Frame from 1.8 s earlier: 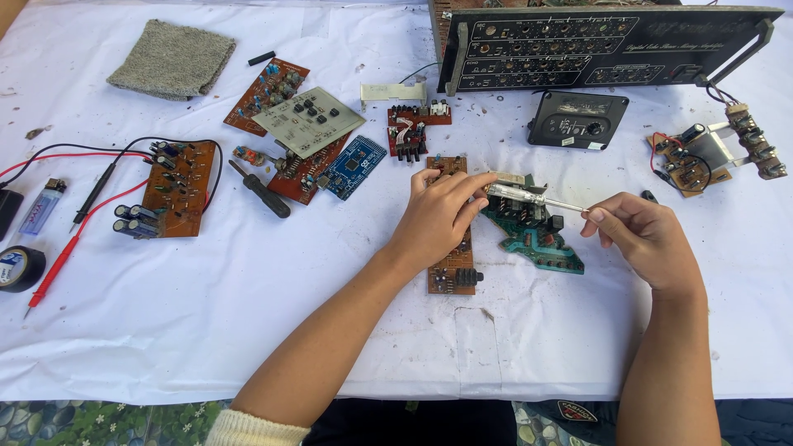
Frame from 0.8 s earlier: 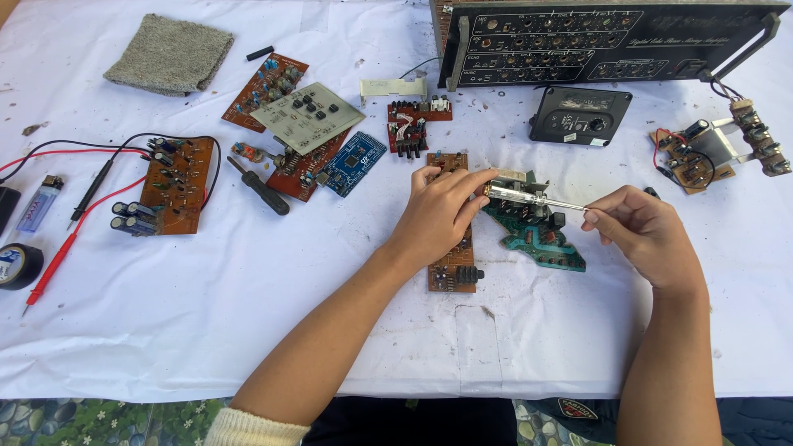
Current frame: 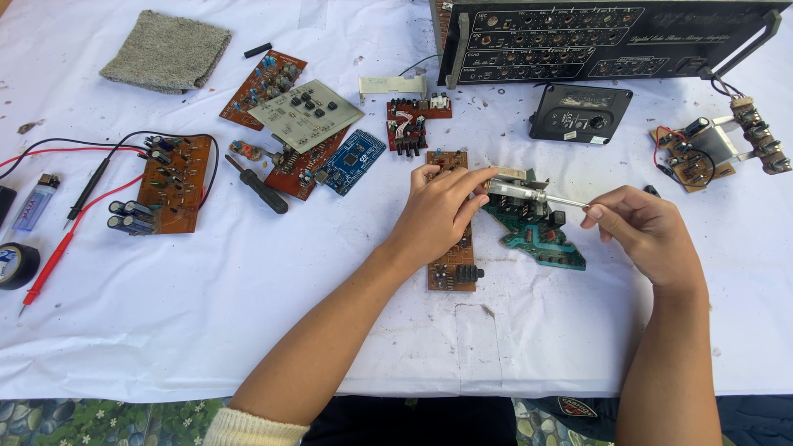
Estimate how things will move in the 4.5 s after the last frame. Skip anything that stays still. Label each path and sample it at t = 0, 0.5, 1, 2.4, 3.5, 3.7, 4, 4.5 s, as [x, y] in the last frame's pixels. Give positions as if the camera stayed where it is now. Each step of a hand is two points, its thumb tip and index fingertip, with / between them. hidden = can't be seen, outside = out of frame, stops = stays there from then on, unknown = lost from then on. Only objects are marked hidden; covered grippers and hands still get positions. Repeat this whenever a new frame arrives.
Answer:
left hand: [485, 198]/[497, 170] [486, 200]/[497, 171] [487, 191]/[496, 171] [489, 200]/[500, 185] [482, 201]/[493, 189] [487, 202]/[494, 192] [486, 189]/[496, 178] [487, 190]/[499, 177]

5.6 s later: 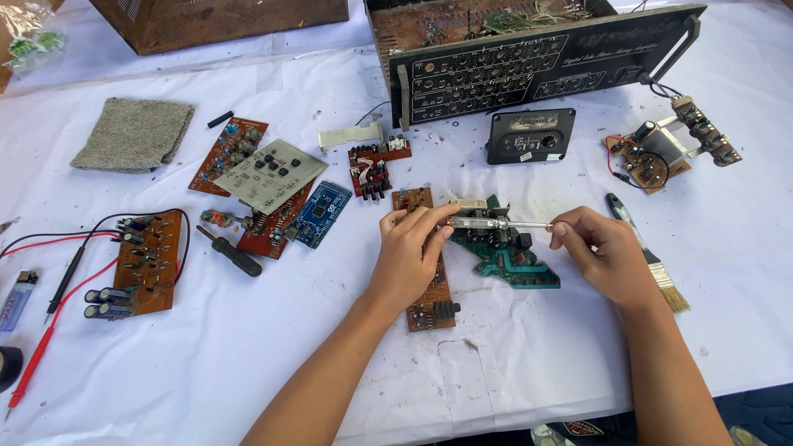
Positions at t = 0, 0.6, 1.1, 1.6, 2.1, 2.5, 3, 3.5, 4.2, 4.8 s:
clear-handled tester screwdriver: [499, 223] [501, 222] [500, 223] [481, 221] [482, 219] [484, 222] [482, 240] [480, 221] stops
left hand: [449, 229]/[459, 209] [451, 229]/[458, 208] [449, 230]/[456, 208] [440, 220]/[445, 201] [438, 218]/[442, 205] [435, 217]/[443, 206] [425, 212]/[445, 205] [418, 210]/[444, 206] stops
right hand: [559, 227]/[555, 240] [558, 229]/[555, 240] [555, 233]/[556, 239] [530, 234]/[537, 245] [538, 230]/[537, 232] [542, 223]/[538, 240] [529, 233]/[532, 230] [531, 233]/[536, 238] [527, 236]/[529, 236] [530, 232]/[535, 229]

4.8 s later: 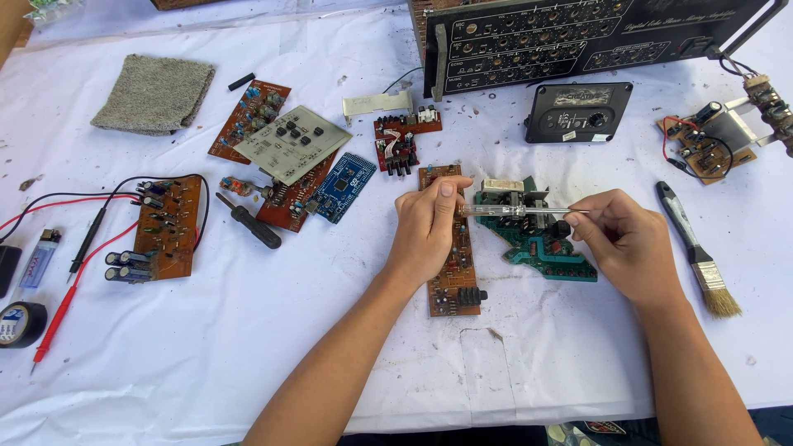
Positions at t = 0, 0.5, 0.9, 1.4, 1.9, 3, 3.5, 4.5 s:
left hand: [446, 185]/[474, 185] [451, 186]/[475, 183] [467, 193]/[475, 186] [459, 188]/[475, 185] stops
right hand: [571, 220]/[577, 218] [565, 221]/[572, 238] [586, 206]/[574, 225] [577, 214]/[568, 210] [579, 211]/[574, 236] [572, 213]/[572, 214] [582, 206]/[572, 225] [572, 213]/[575, 214]

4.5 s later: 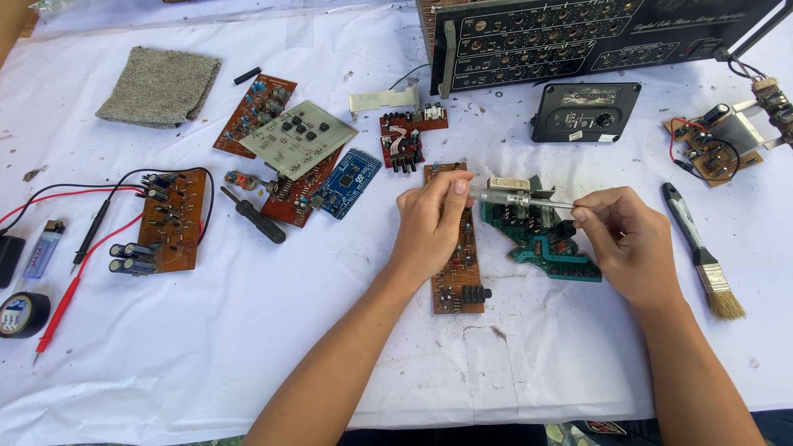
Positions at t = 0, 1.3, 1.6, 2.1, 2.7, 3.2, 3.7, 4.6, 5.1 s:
clear-handled tester screwdriver: [523, 201] [551, 209] [547, 208] [521, 184] [518, 176] [495, 187] [538, 185] [578, 194] [595, 205]
left hand: [463, 185]/[478, 178] [457, 183]/[468, 173] [457, 183]/[468, 173] [454, 183]/[465, 173] [451, 182]/[461, 169] [447, 180]/[458, 168] [416, 180]/[433, 162] [409, 185]/[434, 169] [407, 186]/[436, 172]
right hand: [579, 213]/[582, 213] [610, 223]/[610, 228] [609, 209]/[600, 230] [569, 197]/[583, 204] [570, 187]/[569, 193] [532, 201]/[538, 203] [602, 185]/[591, 202] [651, 182]/[631, 204] [667, 181]/[646, 220]

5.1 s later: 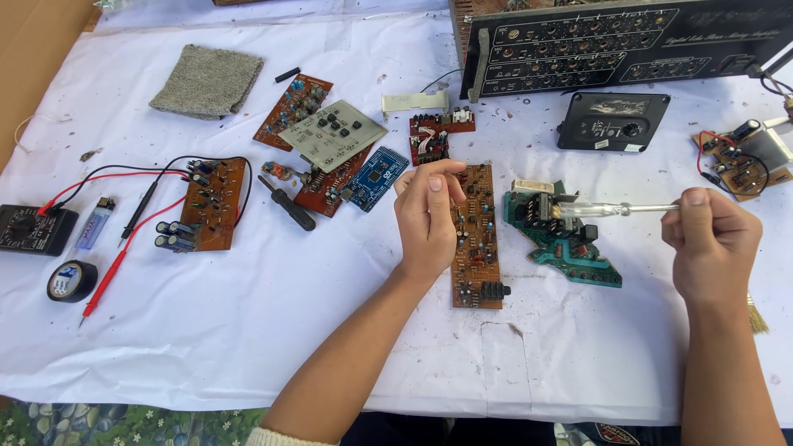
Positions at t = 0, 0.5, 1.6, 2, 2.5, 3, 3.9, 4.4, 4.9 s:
clear-handled tester screwdriver: [618, 209] [616, 218] [591, 229] [591, 223] [610, 211] [665, 256] [602, 239] [563, 233] [537, 233]
left hand: [438, 178]/[465, 167] [433, 178]/[468, 173] [540, 245]/[542, 228] [540, 235]/[528, 223] [548, 239]/[533, 227] [545, 294]/[558, 229] [467, 228]/[491, 200] [499, 312]/[485, 273] [502, 304]/[482, 244]
right hand: [693, 189]/[670, 227] [694, 186]/[678, 229] [663, 196]/[637, 217] [676, 203]/[643, 216] [578, 233]/[578, 237] [667, 265]/[690, 256] [617, 224]/[618, 217] [574, 197]/[569, 216] [533, 215]/[541, 223]

